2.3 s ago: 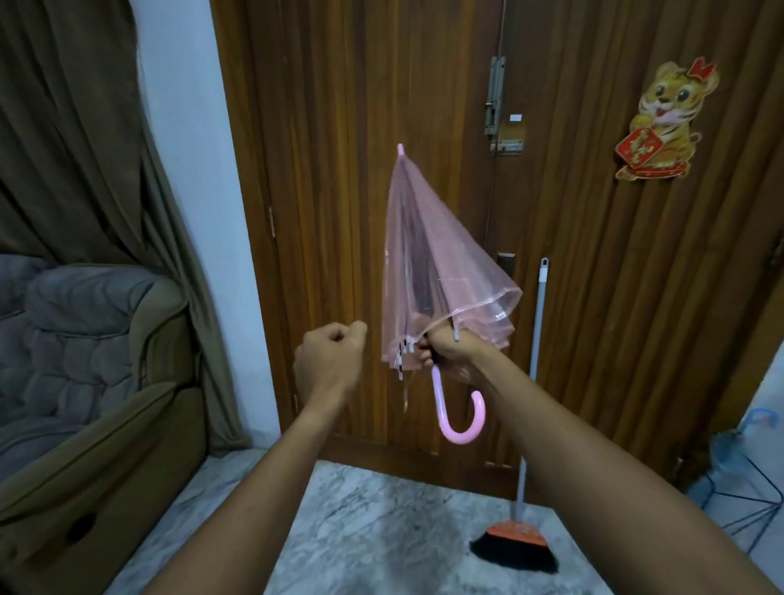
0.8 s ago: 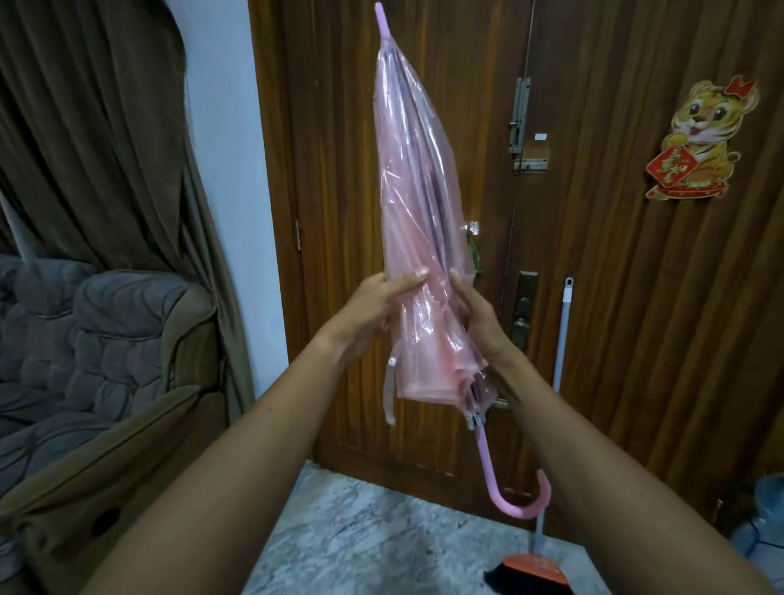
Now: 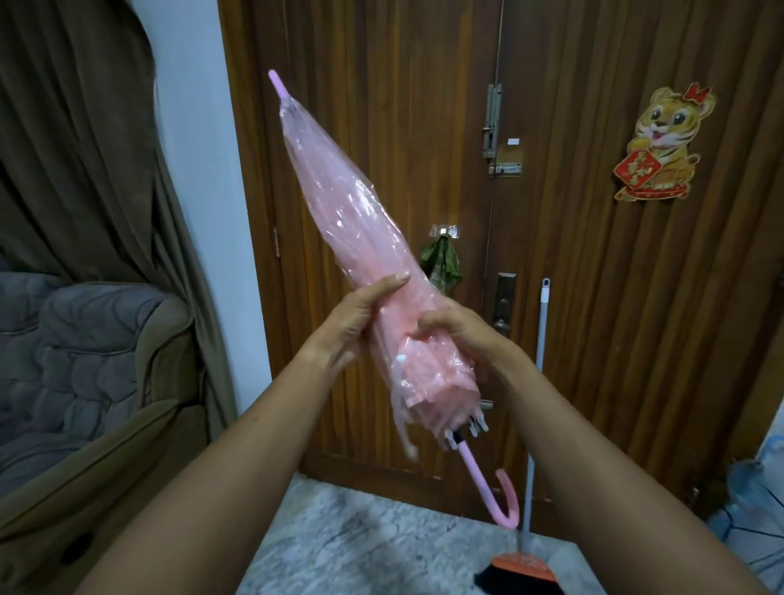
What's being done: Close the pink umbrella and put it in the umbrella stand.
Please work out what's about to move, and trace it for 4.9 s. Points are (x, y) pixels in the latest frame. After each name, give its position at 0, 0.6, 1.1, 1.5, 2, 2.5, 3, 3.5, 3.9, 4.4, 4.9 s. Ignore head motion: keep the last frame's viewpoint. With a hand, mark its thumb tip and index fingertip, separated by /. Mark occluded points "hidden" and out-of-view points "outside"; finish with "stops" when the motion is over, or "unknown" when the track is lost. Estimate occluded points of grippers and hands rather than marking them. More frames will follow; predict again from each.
pink umbrella: (386, 280) (307, 254) (287, 291) (297, 302) (334, 298) (367, 318) (328, 327) (338, 336) (320, 363) (352, 361) (391, 348)
left hand: (412, 284)/(413, 285) (365, 266)/(349, 280) (325, 279)/(327, 296) (321, 274)/(337, 292) (355, 276)/(374, 312) (347, 294)/(348, 325) (331, 343)/(312, 327) (350, 352)/(324, 333) (345, 351)/(341, 342) (365, 354)/(385, 347) (389, 344)/(387, 325)
right hand: (414, 337)/(397, 311) (401, 303)/(409, 314) (378, 332)/(384, 351) (386, 330)/(394, 353) (394, 293)/(391, 302) (406, 267)/(405, 271) (371, 288)/(395, 309) (349, 310)/(350, 332) (391, 307)/(392, 316) (376, 293)/(367, 307) (389, 308)/(392, 314)

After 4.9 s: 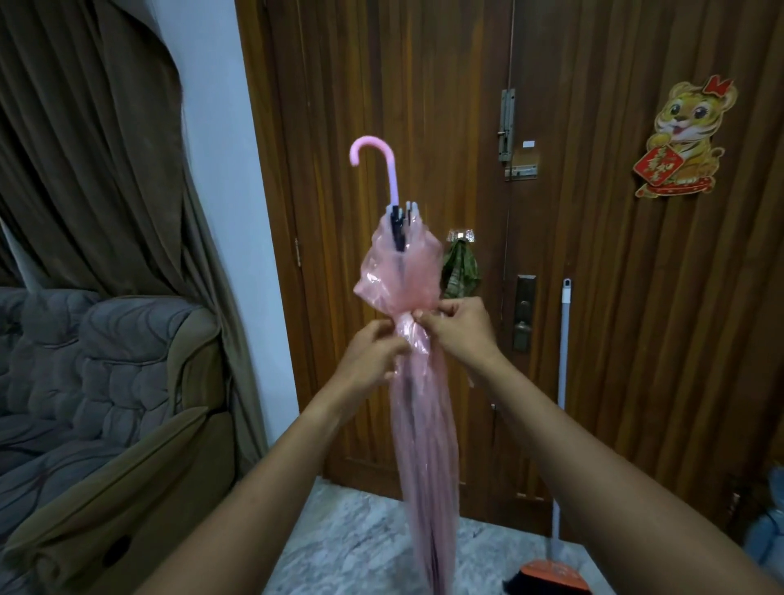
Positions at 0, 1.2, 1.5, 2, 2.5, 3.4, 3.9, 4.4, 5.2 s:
pink umbrella: (415, 350) (402, 362) (403, 347) (399, 366) (400, 371) (390, 376) (407, 375) (388, 381) (389, 376)
left hand: (414, 345)/(411, 327) (411, 353)/(433, 326) (412, 337)/(400, 312) (411, 360)/(409, 321) (425, 367)/(430, 337) (399, 360)/(402, 327) (404, 339)/(381, 328) (383, 318)/(385, 326) (370, 321)/(376, 319)
right hand: (412, 311)/(415, 316) (420, 320)/(416, 323) (416, 314)/(422, 313) (422, 335)/(428, 336) (426, 341)/(423, 343) (411, 345)/(408, 339) (411, 336)/(415, 331) (389, 352)/(389, 344) (395, 346)/(393, 340)

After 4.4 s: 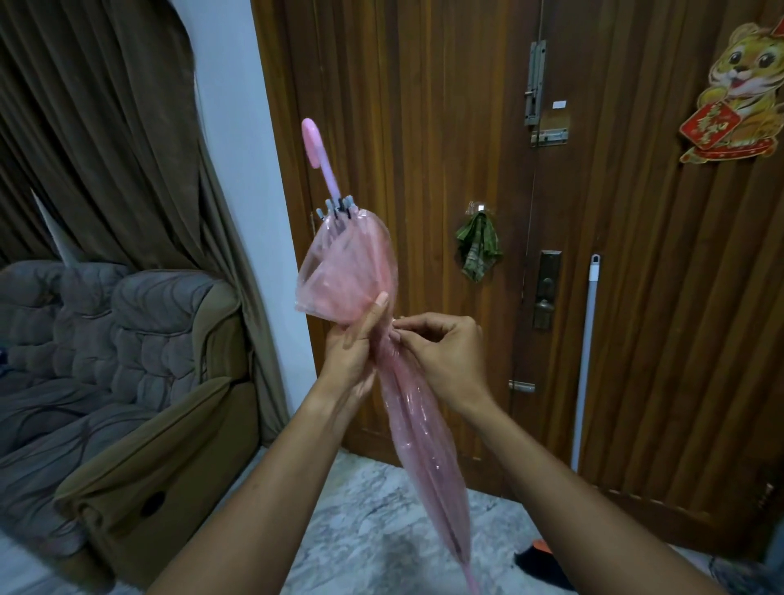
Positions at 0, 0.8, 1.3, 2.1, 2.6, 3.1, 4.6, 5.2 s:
pink umbrella: (392, 362) (394, 356) (392, 361) (419, 374) (594, 384) outside outside outside
left hand: (388, 296)/(391, 304) (375, 298)/(383, 297) (379, 307)/(388, 302) (412, 324)/(427, 320) (609, 349)/(606, 327) outside outside outside/(776, 444)
right hand: (393, 332)/(393, 323) (400, 326)/(398, 319) (394, 338)/(395, 338) (418, 351)/(436, 341) (592, 378)/(607, 358) outside outside outside

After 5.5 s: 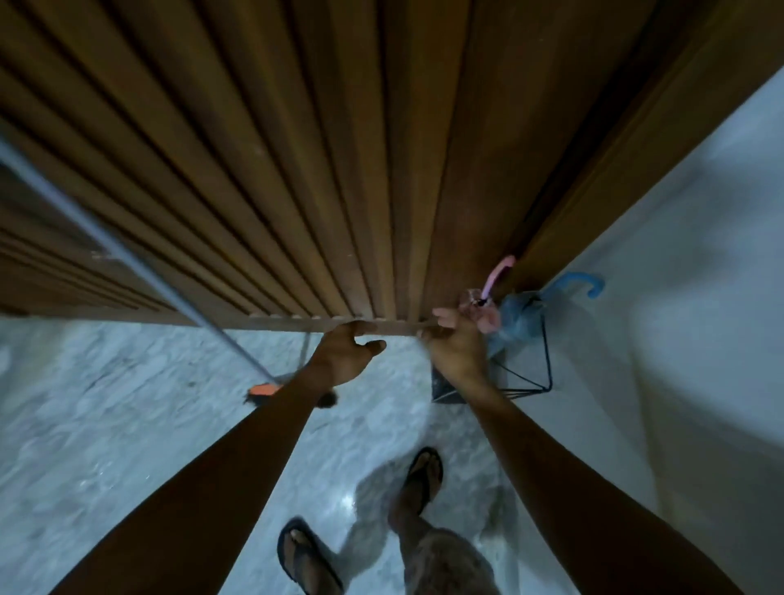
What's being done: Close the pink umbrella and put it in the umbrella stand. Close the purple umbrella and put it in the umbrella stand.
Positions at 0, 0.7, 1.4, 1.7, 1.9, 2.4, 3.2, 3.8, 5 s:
right hand: (417, 330)/(427, 316) outside outside outside outside outside outside unknown

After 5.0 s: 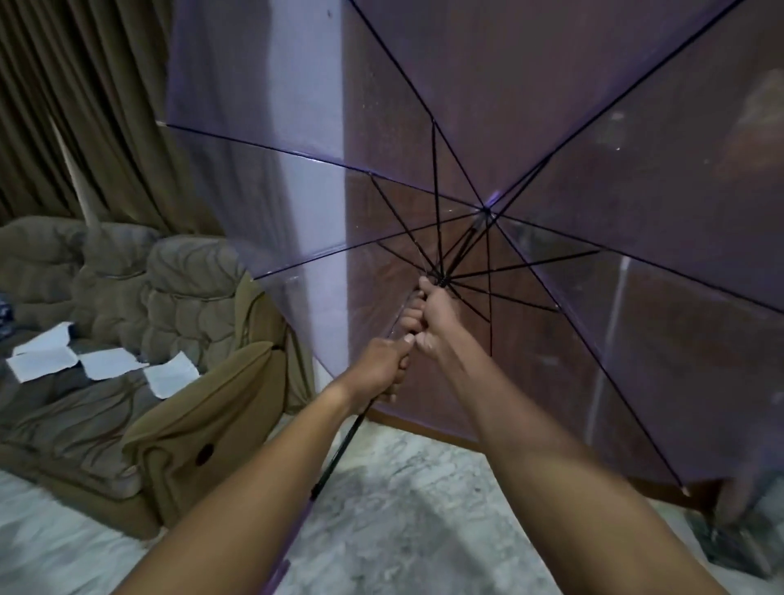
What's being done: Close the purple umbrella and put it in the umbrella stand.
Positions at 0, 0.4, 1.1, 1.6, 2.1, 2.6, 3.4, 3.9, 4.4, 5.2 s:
purple umbrella: (453, 260) (563, 236) (532, 232) (539, 225) (502, 254) (529, 265) (720, 225) outside outside (739, 269)
left hand: (411, 334)/(400, 361) (460, 379)/(461, 403) (466, 313)/(472, 339) (441, 316)/(439, 343) (445, 333)/(438, 361) (443, 315)/(446, 331) (734, 275)/(693, 268) outside outside (758, 268)/(750, 265)
right hand: (416, 283)/(423, 299) (521, 249)/(529, 257) (481, 264)/(484, 271) (488, 252)/(473, 269) (470, 310)/(444, 312) (504, 315)/(496, 327) (781, 326)/outside outside outside outside

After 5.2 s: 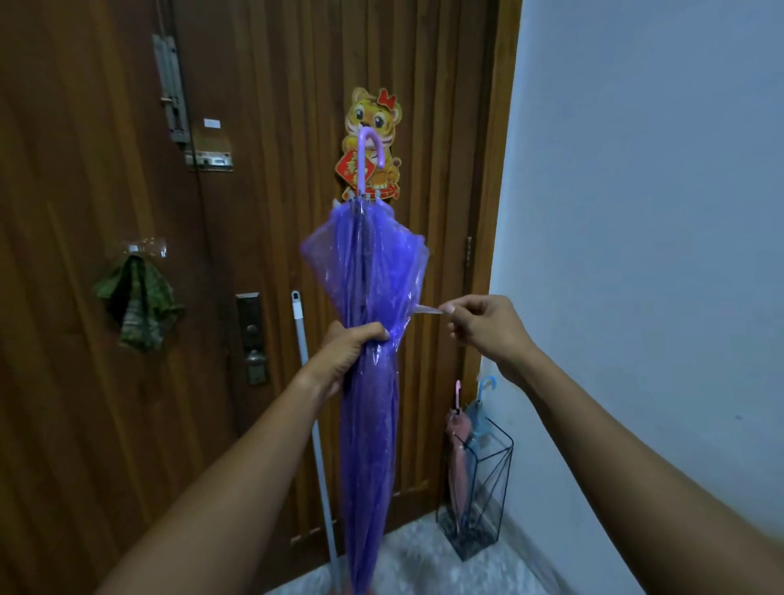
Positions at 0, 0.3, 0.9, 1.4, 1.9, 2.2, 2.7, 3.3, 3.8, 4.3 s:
purple umbrella: (370, 350) (353, 352) (347, 357) (344, 361) (354, 360) (349, 350) (383, 363) (404, 351) (373, 363) (346, 369)
left hand: (392, 336)/(387, 323) (368, 336)/(369, 328) (353, 323)/(368, 315) (348, 326)/(361, 318) (372, 331)/(378, 327) (369, 339)/(365, 328) (398, 354)/(387, 334) (400, 352)/(371, 321) (394, 370)/(392, 344) (371, 355)/(361, 340)
right hand: (447, 303)/(439, 311) (422, 306)/(424, 317) (390, 298)/(386, 297) (397, 314)/(392, 315) (403, 312)/(403, 320) (379, 323)/(382, 331) (387, 316)/(394, 324) (431, 308)/(428, 310) (414, 320)/(429, 338) (402, 336)/(392, 336)

